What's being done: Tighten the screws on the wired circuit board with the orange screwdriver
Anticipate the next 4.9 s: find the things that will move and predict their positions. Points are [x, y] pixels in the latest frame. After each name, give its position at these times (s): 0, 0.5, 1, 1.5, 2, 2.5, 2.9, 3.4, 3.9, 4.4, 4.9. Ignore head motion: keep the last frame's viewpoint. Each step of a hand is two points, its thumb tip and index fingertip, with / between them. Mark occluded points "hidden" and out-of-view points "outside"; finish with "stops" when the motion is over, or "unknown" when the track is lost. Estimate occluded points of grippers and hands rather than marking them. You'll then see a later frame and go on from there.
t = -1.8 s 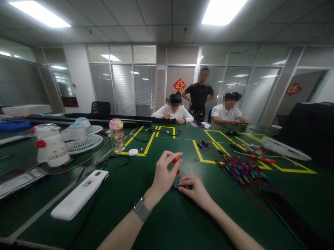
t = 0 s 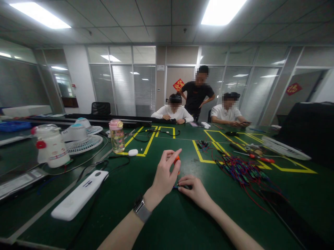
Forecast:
left hand: [178, 161]/[182, 151] [179, 161]/[184, 153] [180, 161]/[183, 155] [179, 160]/[183, 152] [180, 160]/[182, 153] [180, 159]/[183, 153] [179, 160]/[184, 153] [180, 160]/[185, 155] [181, 162]/[184, 157] [181, 160]/[183, 155] [181, 161]/[184, 158]

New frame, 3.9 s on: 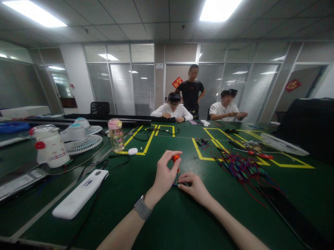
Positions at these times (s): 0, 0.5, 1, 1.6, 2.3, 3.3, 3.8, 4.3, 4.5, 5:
left hand: [180, 159]/[183, 154] [180, 158]/[182, 153] [180, 159]/[183, 156] [177, 157]/[183, 154] [181, 160]/[183, 153] [175, 156]/[179, 152] [179, 159]/[183, 155] [180, 159]/[181, 154] [176, 158]/[181, 146] [176, 157]/[181, 149]

